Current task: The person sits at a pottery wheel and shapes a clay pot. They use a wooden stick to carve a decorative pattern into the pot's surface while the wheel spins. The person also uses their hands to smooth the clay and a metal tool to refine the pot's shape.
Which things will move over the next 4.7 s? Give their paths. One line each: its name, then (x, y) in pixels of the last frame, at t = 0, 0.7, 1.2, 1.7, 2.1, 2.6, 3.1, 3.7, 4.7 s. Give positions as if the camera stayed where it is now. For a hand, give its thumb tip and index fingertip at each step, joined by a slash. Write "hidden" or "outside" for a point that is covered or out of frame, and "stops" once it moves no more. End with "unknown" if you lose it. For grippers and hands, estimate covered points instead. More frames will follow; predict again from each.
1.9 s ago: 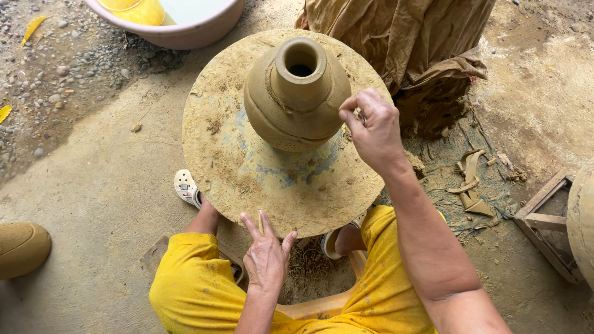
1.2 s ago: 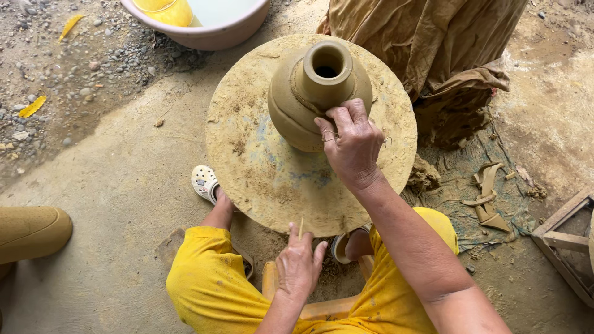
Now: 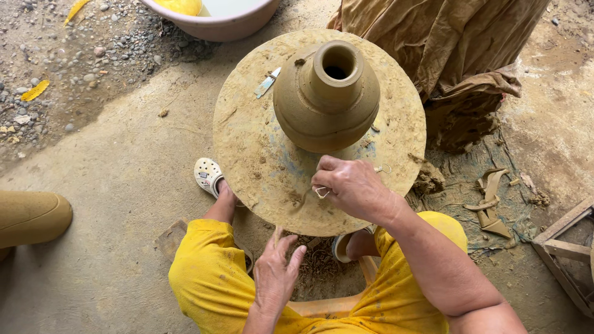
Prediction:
pointed wooden stick: (278, 238) (253, 79) (219, 68) hidden hidden hidden hidden hidden hidden
wire loop trimming tool: (348, 182) (429, 111) (413, 106) (408, 102) (405, 99) (407, 117) (399, 106) stops
left hand: (303, 249)/(292, 238) (291, 100)/(277, 74) (251, 84)/(250, 87) (242, 175)/(223, 157) (247, 189)/(229, 172) (257, 200)/(230, 170) (263, 206)/(232, 172) (264, 208)/(233, 173) (275, 208)/(238, 175)
right hand: (317, 193)/(318, 187) (408, 119)/(422, 99) (397, 107)/(412, 78) (403, 101)/(399, 79) (398, 102)/(392, 88) (380, 104)/(376, 97) (369, 102)/(368, 97) stops

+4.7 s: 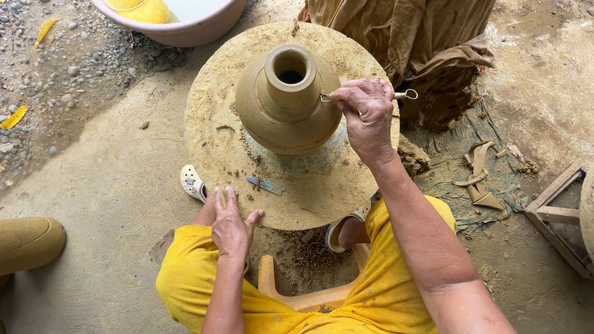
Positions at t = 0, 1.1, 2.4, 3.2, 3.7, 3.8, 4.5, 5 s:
pointed wooden stick: hidden (286, 222) (288, 230) (293, 229) (260, 220) (273, 224) (317, 238) (315, 237)
left hand: (264, 211)/(224, 183) (317, 237)/(285, 215) (314, 243)/(298, 232) (318, 244)/(306, 243) (286, 231)/(271, 237) (300, 236)/(282, 240) (342, 261)/(326, 258) (341, 262)/(324, 258)

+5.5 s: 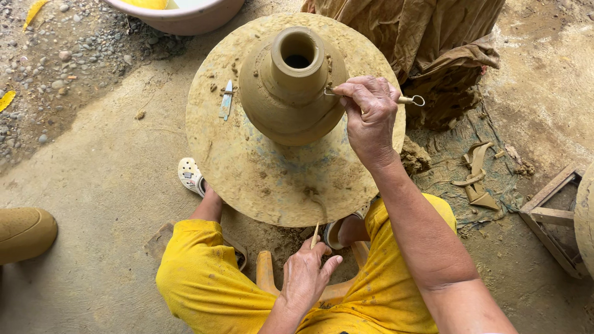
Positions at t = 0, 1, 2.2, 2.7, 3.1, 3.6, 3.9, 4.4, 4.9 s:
narrow-necked clay pot: (294, 88) (298, 91) (302, 95) (303, 94) (309, 89) (307, 90) (308, 88) (307, 86) (308, 82)
pointed wooden stick: (315, 237) (317, 238) (284, 234) (314, 244) (294, 238) (282, 237) (282, 238) (284, 239) (288, 239)
wire loop trimming tool: (375, 96) (370, 113) (328, 160) stops
left hand: (340, 261)/(323, 257) (341, 264)/(326, 258) (314, 250)/(282, 221) (336, 266)/(323, 234) (319, 254)/(305, 233) (307, 251)/(293, 229) (306, 253)/(293, 230) (309, 254)/(296, 233) (311, 256)/(298, 235)
right hand: (340, 97)/(336, 93) (335, 113)/(329, 109) (257, 168)/(266, 129) (225, 158)/(216, 133) (242, 161)/(244, 155) (253, 169)/(241, 147) (260, 158)/(264, 128) (246, 152)/(237, 125) (253, 142)/(252, 113)

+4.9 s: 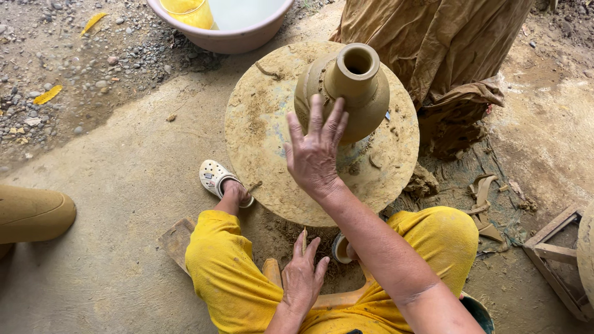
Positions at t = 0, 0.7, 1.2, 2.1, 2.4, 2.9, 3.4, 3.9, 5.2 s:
narrow-necked clay pot: (342, 96) (340, 93) (336, 95) (331, 95) (330, 96) (333, 97) (332, 98) (329, 103) (319, 102)
pointed wooden stick: (304, 241) (304, 242) (305, 246) (309, 246) (310, 247) (274, 229) (288, 226) (264, 212) (247, 216)
left hand: (326, 259)/(314, 238) (327, 261)/(315, 239) (328, 262)/(316, 240) (329, 264)/(318, 241) (329, 264)/(320, 242) (296, 235)/(277, 213) (312, 240)/(286, 213) (284, 220)/(263, 202) (259, 219)/(254, 208)
right hand: (287, 142)/(291, 115) (301, 149)/(325, 121) (293, 145)/(306, 111) (290, 163)/(283, 158) (358, 146)/(363, 129) (356, 146)/(352, 140) (341, 110)/(346, 112) (363, 124)/(369, 117) (426, 322)/(422, 328)

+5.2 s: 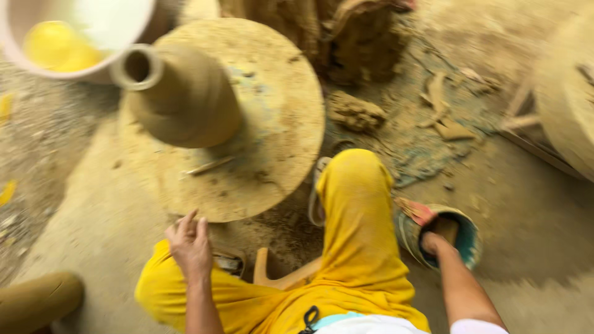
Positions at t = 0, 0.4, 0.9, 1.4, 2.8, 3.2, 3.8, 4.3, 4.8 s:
round pottery wheel: (226, 121) (226, 121) (222, 114) (229, 114) (238, 118) (239, 119) (242, 118) stops
narrow-necked clay pot: (183, 97) (183, 97) (183, 97) (187, 87) (173, 80) (173, 77) (167, 79) (162, 88) (179, 87)
pointed wooden stick: (190, 223) (129, 184) hidden hidden (306, 249) (296, 249) (295, 251) (295, 254) hidden
left hand: (203, 221)/(195, 212) (159, 182)/(142, 178) (157, 168)/(135, 172) (170, 180)/(169, 198) (296, 215)/(303, 215) stops
right hand: (417, 240)/(417, 246) (452, 128)/(461, 131) (212, 54)/(186, 47) (215, 63)/(186, 57) (222, 68)/(199, 55) (221, 69)/(195, 53) (216, 77)/(189, 60) (209, 82)/(185, 74) (212, 81)/(198, 57)

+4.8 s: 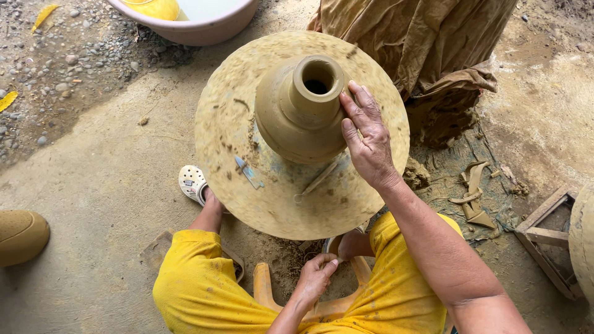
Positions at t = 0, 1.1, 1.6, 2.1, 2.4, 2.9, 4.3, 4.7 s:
round pottery wheel: (302, 136) (295, 133) (300, 140) (303, 135) (301, 137) (300, 137) (290, 140) (295, 139)
narrow-necked clay pot: (306, 110) (311, 103) (311, 103) (310, 98) (303, 103) (301, 110) (303, 104) (303, 102)
pointed wooden stick: hidden (254, 245) (281, 270) (308, 257) (177, 167) (189, 189) (172, 196) (173, 197)
left hand: (337, 260)/(337, 258) (236, 210)/(250, 219) (262, 234)/(259, 231) (325, 269)/(320, 256) (204, 176)/(201, 163) (190, 168)/(188, 160) (171, 174)/(170, 166) (172, 177)/(171, 168)
right hand: (343, 120)/(341, 93) (341, 122)/(352, 89) (336, 120)/(351, 86) (330, 119)/(348, 82) (324, 124)/(342, 87) (343, 116)/(358, 81) (327, 150)/(347, 109) (321, 145)/(341, 104)

